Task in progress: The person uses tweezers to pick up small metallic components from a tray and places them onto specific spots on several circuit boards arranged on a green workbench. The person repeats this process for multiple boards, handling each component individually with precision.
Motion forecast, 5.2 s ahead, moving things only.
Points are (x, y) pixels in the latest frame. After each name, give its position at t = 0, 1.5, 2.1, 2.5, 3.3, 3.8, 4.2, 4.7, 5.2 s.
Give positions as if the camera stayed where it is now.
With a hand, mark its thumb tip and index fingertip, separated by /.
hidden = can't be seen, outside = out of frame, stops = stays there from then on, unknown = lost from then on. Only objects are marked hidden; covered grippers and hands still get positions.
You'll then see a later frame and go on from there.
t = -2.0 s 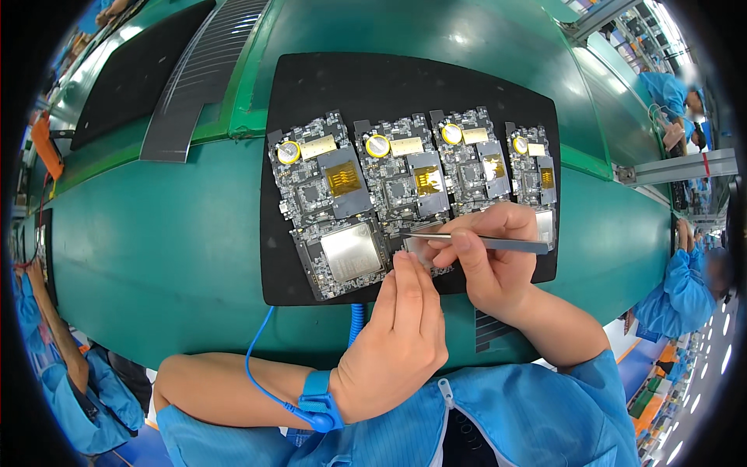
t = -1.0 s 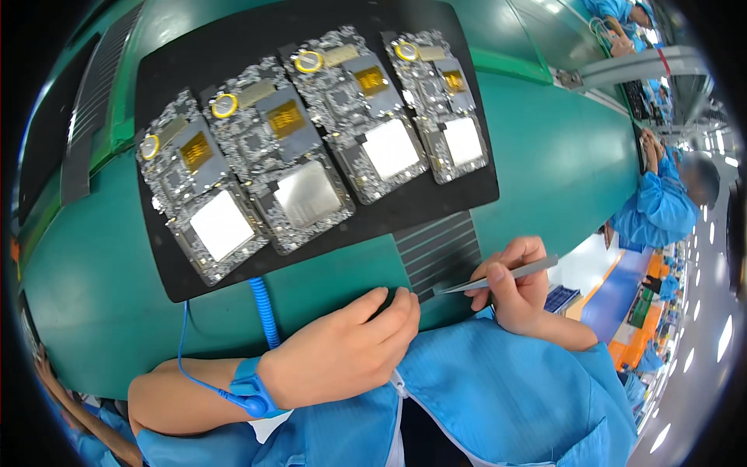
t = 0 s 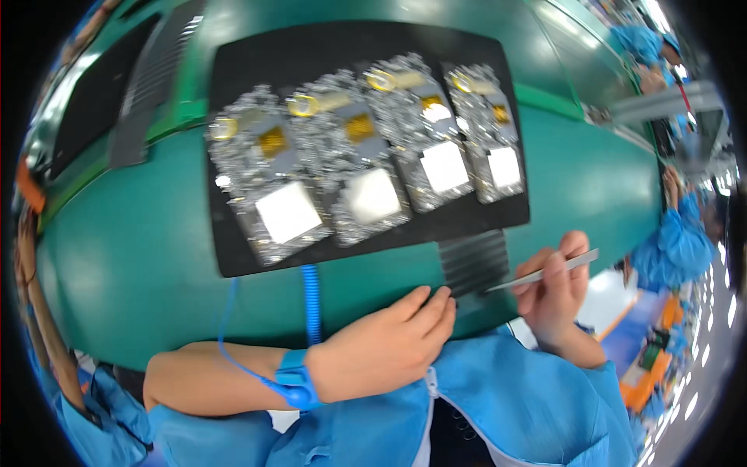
metal tweezers: (544, 272) (345, 145) (357, 147) (344, 172) (340, 204) (339, 211) (559, 169) (537, 169) hidden
black foam tray with four circuit boards: (368, 146) (368, 146) (368, 146) (368, 146) (368, 146) (368, 146) (368, 146) (384, 137) (560, 196)
left hand: (422, 345)/(438, 311) (316, 263)/(309, 226) (321, 258)/(310, 222) (324, 271)/(312, 232) (327, 268)/(312, 235) (327, 269)/(310, 232) (341, 270)/(302, 239) (208, 165)/(211, 157) (536, 178)/(528, 157)
right hand: (553, 255)/(554, 246) (328, 132)/(340, 121) (345, 130)/(357, 120) (322, 169)/(342, 148) (312, 204)/(324, 194) (307, 210)/(316, 210) (560, 129)/(544, 113) (523, 157)/(512, 154) (621, 233)/(618, 235)

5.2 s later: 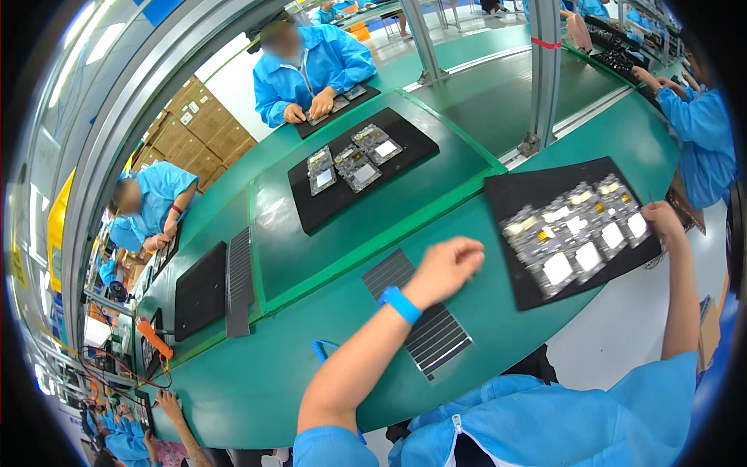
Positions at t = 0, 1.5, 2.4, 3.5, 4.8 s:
metal tweezers: hidden (475, 354) (470, 231) (455, 237) (463, 255)
black foam tray with four circuit boards: (572, 231) (602, 194) stops
small black adhesive pad: hidden (438, 377) (443, 267) (431, 274) (425, 270)
left hand: (480, 259)/(476, 245) (428, 406)/(435, 390) (451, 343)/(450, 318) (457, 321)/(443, 289) (455, 323)/(444, 295)
right hand: (643, 212)/(643, 215) (459, 362)/(471, 354) (464, 217)/(467, 216) (444, 228)/(450, 224) (452, 259)/(459, 246)

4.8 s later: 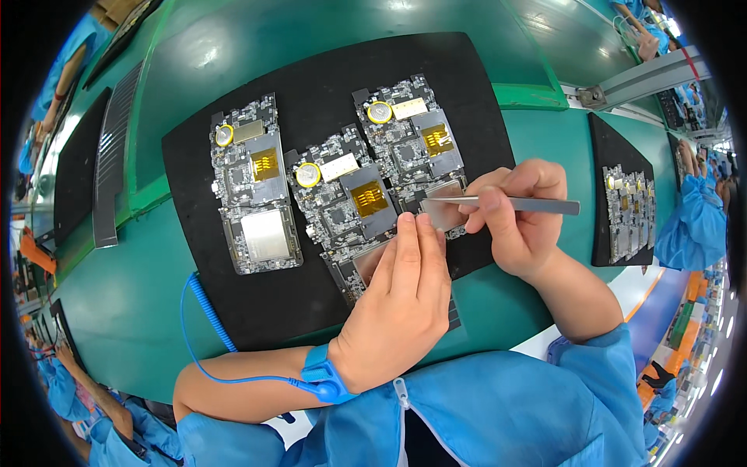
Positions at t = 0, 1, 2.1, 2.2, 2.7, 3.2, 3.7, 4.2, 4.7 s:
metal tweezers: (504, 203) (529, 259) (521, 311) (519, 311) (451, 223) (506, 273) (523, 310) (521, 308) (463, 225)
small black adhesive pad: hidden hidden hidden hidden hidden hidden (460, 319) (460, 320) (389, 264)
left hand: (431, 284)/(429, 238) (432, 366)/(435, 337) (433, 364)/(436, 333) (435, 364)/(433, 334) (385, 340)/(373, 299) (408, 381)/(420, 347) (420, 382)/(436, 344) (422, 380)/(436, 344) (383, 334)/(364, 291)
right hand: (481, 199)/(502, 183) (537, 238)/(541, 227) (510, 307)/(522, 295) (515, 304)/(524, 293) (441, 207)/(449, 193) (514, 254)/(521, 238) (519, 304)/(533, 291) (517, 300)/(530, 287) (466, 197)/(466, 185)

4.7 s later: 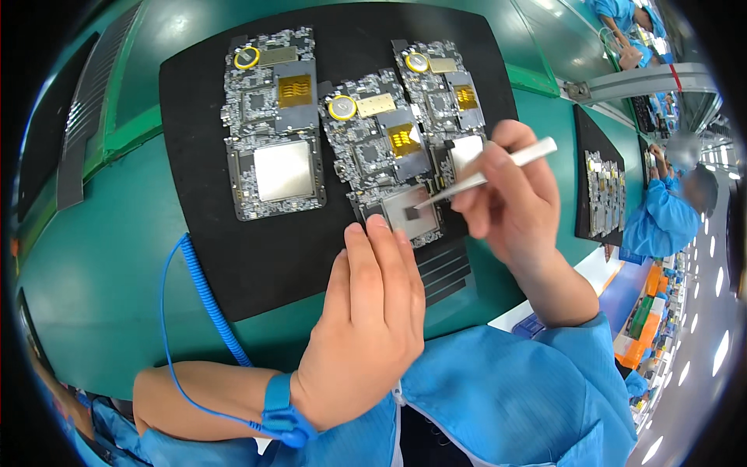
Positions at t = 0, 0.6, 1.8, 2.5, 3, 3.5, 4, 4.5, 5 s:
metal tweezers: (488, 175) (464, 170) (465, 168) (466, 220) (465, 227) (469, 226) (530, 252) (516, 279) (517, 272)
small black adhesive pad: (412, 212) (389, 206) hidden (383, 202) stops
left hand: (400, 292)/(386, 243) (394, 283)/(396, 247) (397, 267)/(395, 255) (402, 286)/(396, 251) (401, 282)/(395, 250) (397, 283)/(394, 248) (408, 344)/(423, 307) (415, 335)/(437, 305) (416, 335)/(433, 307)
right hand: (494, 148)/(490, 140) (464, 144)/(467, 139) (459, 147)/(465, 139) (446, 219)/(463, 203) (434, 223)/(441, 223) (444, 226)/(454, 220) (532, 242)/(544, 227) (511, 272)/(521, 262) (519, 261)/(526, 253)

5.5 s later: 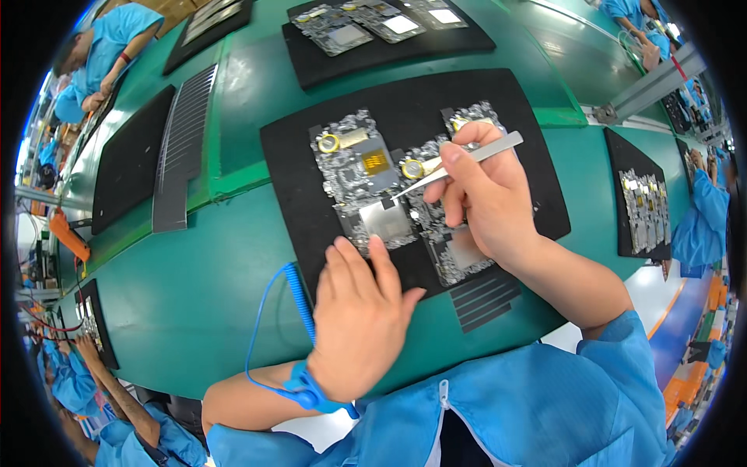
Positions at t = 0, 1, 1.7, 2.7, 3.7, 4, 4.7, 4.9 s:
metal tweezers: (458, 165) (431, 184) (435, 190) (436, 196) hidden hidden (667, 199) (668, 239)
black foam tray with three circuit boards: (414, 187) (414, 187) (414, 187) (414, 187) (539, 203) (633, 199) (642, 204) (647, 200)
black foam tray with three circuit boards: (383, 35) (383, 35) (383, 35) (383, 35) (383, 35) (383, 35) (379, 25) (406, 82)
small black adhesive pad: (388, 203) (366, 215) hidden (364, 211) hidden hidden hidden hidden
right hand: (456, 147)/(455, 142) (415, 178)/(425, 163) (416, 188)/(428, 172) (417, 188)/(427, 176) (638, 222)/(634, 205) (679, 223)/(681, 231) (662, 189)/(663, 182) (660, 209)/(633, 205)

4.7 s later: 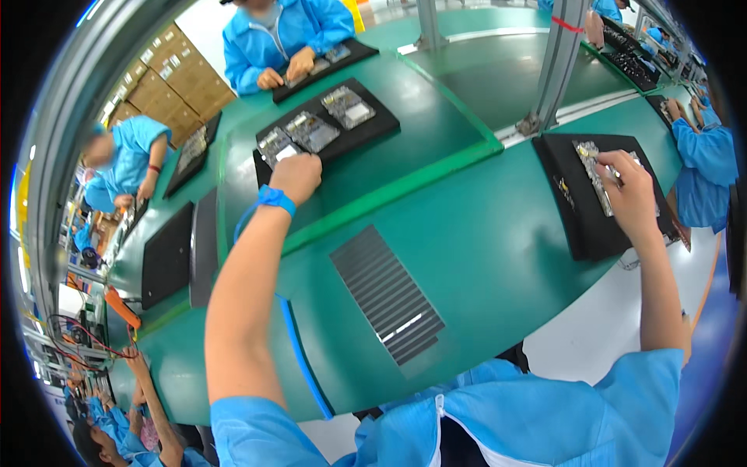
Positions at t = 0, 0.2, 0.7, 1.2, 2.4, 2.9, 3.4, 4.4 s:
metal tweezers: (614, 175) (593, 223) (478, 324) (485, 325) (444, 214) (445, 212) (444, 214) (447, 243)
black foam tray with three circuit boards: (324, 131) (344, 176) (373, 269) stops
small black adhesive pad: hidden hidden hidden (435, 343) (405, 249) (407, 248) (404, 247) (399, 245)
left hand: (312, 174)/(307, 171) (330, 232)/(324, 228) (421, 386)/(431, 364) (424, 377)/(428, 362) (438, 303)/(425, 268) (439, 304)/(423, 268) (435, 303)/(424, 270) (438, 309)/(425, 276)
right hand: (603, 168)/(602, 159) (559, 198)/(546, 207) (469, 328)/(477, 321) (474, 329)/(478, 326) (439, 199)/(439, 196) (439, 200)/(439, 196) (437, 201)/(438, 196) (437, 240)/(438, 228)

